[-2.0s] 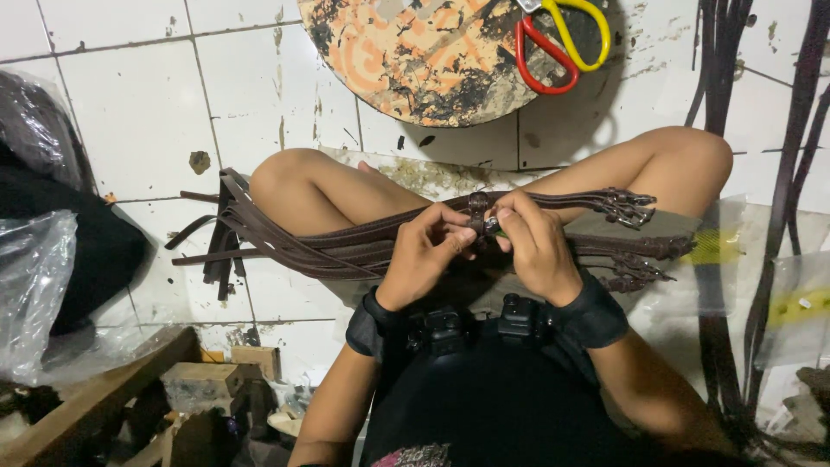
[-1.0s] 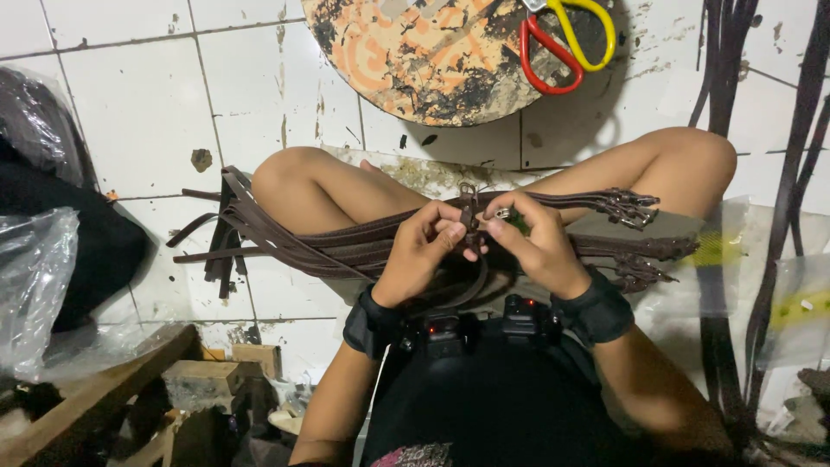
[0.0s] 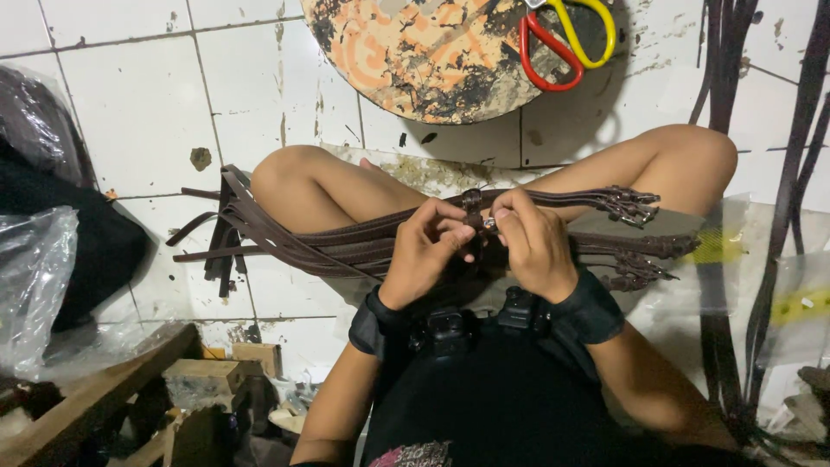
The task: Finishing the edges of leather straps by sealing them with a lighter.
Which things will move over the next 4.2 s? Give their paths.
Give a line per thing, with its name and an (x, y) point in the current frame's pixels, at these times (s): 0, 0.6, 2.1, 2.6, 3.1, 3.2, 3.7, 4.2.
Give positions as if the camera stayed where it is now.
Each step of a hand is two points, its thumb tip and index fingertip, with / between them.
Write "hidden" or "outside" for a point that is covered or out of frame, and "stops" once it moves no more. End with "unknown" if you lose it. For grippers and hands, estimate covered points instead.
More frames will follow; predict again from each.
green lighter: (494, 224) (494, 225) (523, 228) (525, 231) (529, 213) (528, 213) (549, 201) hidden
brown leather strap with metal clasp: (475, 226) (476, 226) (474, 223) (477, 229) (484, 222) (483, 222) (485, 214) (467, 201)
left hand: (467, 229)/(464, 220) (468, 231)/(466, 223) (478, 237)/(466, 216) (485, 240)/(475, 218) (481, 229)/(484, 217) (480, 227)/(486, 217) (475, 225)/(484, 224) (457, 214)/(470, 226)
right hand: (505, 210)/(499, 214) (504, 208)/(500, 213) (492, 234)/(493, 208) (493, 230)/(496, 210) (499, 215)/(495, 212) (499, 214)/(496, 213) (522, 194)/(521, 206) (511, 204)/(504, 222)

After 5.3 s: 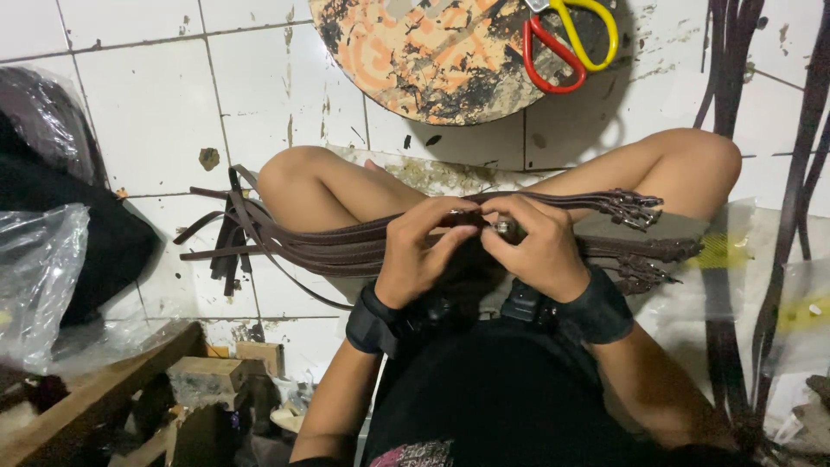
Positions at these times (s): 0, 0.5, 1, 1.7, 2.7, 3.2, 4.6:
green lighter: (508, 228) (504, 230) (501, 232) (502, 228) (505, 229) (513, 220) (493, 217)
left hand: (468, 228)/(468, 205) (465, 230)/(455, 215) (465, 236)/(459, 219) (470, 241)/(461, 225) (470, 244)/(464, 227) (468, 239)/(461, 221) (471, 228)/(448, 216)
right hand: (489, 229)/(490, 205) (502, 211)/(492, 235) (506, 206)/(490, 221) (507, 206)/(494, 222) (511, 206)/(496, 221) (520, 202)/(500, 216) (496, 223)/(492, 201)

